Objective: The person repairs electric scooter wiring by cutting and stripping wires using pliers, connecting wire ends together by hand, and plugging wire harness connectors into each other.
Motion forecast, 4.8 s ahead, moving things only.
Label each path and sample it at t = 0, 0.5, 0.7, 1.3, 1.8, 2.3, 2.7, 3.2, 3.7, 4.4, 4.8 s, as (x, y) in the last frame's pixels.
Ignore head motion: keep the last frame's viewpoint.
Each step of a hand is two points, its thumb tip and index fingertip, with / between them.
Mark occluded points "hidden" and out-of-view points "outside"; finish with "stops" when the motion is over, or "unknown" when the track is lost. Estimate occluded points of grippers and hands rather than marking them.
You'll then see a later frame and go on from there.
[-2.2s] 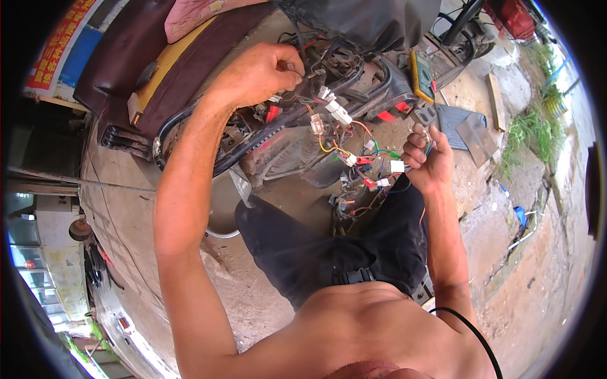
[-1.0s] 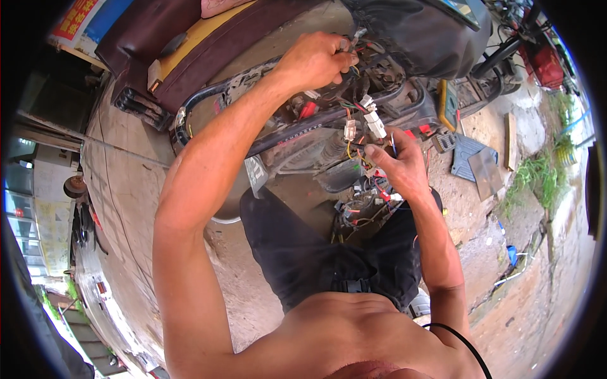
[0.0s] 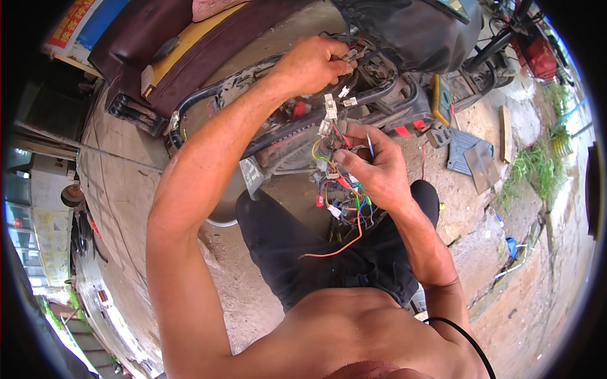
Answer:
white connector with short blue, green and yellow wires: (368, 159) (387, 159) (392, 162) (384, 156) (425, 166) (447, 209) (438, 179) (423, 180) (384, 198) (385, 204) (388, 198)
scooter wiring harness with plugs: (334, 147) (346, 149) (352, 153) (366, 156) (349, 155) (356, 154) (358, 153) (356, 152) (343, 156) (348, 160) (352, 154)
left hand: (347, 69)/(347, 66) (344, 67)/(345, 66) (344, 69)/(345, 64) (356, 79)/(353, 76) (355, 78)/(363, 72) (360, 82)/(365, 77) (357, 86)/(365, 80) (346, 86)/(362, 80) (331, 82)/(354, 81) (334, 83)/(360, 84) (337, 85)/(358, 82)
right hand: (341, 155)/(341, 132) (361, 158)/(359, 139) (376, 155)/(371, 137) (380, 156)/(369, 139) (439, 160)/(425, 141) (462, 195)/(458, 176) (459, 158)/(452, 138) (423, 156)/(419, 151) (377, 198)/(379, 200) (374, 209)/(379, 209) (376, 204)/(380, 205)

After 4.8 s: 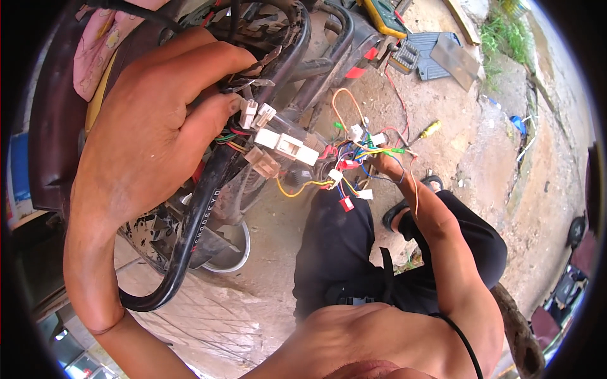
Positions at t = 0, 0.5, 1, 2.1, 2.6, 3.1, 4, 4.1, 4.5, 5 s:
white connector with short blue, green and yellow wires: (378, 142) (397, 124) (468, 138) (460, 141) (484, 138) (452, 123) (436, 181) (427, 174) (414, 174) (406, 146)
beige plastic socket connector: hidden (383, 119) (407, 113) (372, 197) (365, 239) (303, 142) (338, 152) (337, 149) (326, 153) (327, 142)
scooter wiring harness with plugs: (308, 159) (311, 154) (353, 202) stops
left hand: (202, 99)/(235, 62) (208, 93)/(240, 50) (320, 189)/(322, 74) (299, 224)/(373, 169) (294, 231)/(429, 193) (269, 175)/(304, 98) (284, 183)/(318, 115) (282, 182)/(316, 115) (279, 179)/(310, 116) (285, 179)/(307, 113)
right hand: (369, 156)/(374, 154) (390, 125)/(393, 125) (401, 155)/(402, 110) (574, 157)/outside (472, 194)/(458, 79) (507, 110)/(438, 104) (394, 256)/(366, 143) (384, 240)/(361, 137) (367, 225)/(360, 155) (362, 192)/(352, 138)

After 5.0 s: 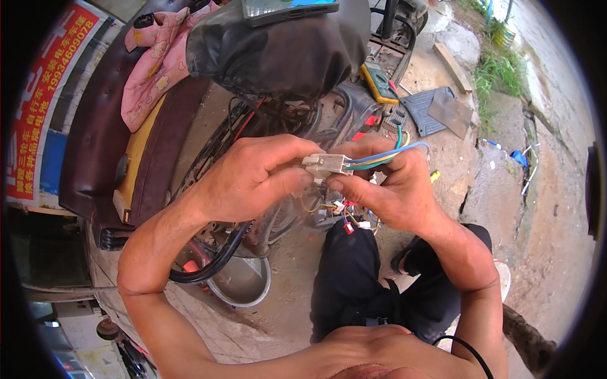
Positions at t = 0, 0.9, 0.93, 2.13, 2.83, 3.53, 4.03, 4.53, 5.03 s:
beige plastic socket connector: (322, 165) (326, 167) (325, 167) (335, 167) (333, 164) stops
left hand: (306, 179)/(316, 156) (310, 179)/(324, 157) (309, 179)/(324, 158) (313, 181)/(328, 160) (318, 181)/(324, 164) (317, 178)/(326, 158) (314, 176)/(330, 159) (307, 173)/(327, 154) (309, 176)/(322, 155)
right hand: (335, 182)/(332, 163) (339, 183)/(334, 170) (341, 182)/(336, 169) (346, 182)/(343, 161) (349, 172)/(338, 162) (345, 180)/(340, 147) (343, 185)/(334, 157) (348, 184)/(332, 160) (342, 185)/(332, 158)

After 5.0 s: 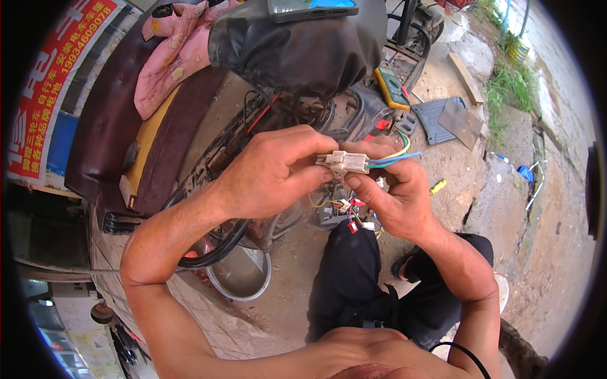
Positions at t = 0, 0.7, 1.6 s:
white connector with short blue, green and yellow wires: (366, 163) (371, 171) (385, 186)
beige plastic socket connector: (339, 162) (345, 167) (377, 179)
left hand: (319, 170)/(333, 151) (327, 175)/(338, 158) (275, 124)/(284, 102)
right hand: (350, 181)/(342, 154) (373, 232)/(375, 196) (369, 200)/(360, 178)

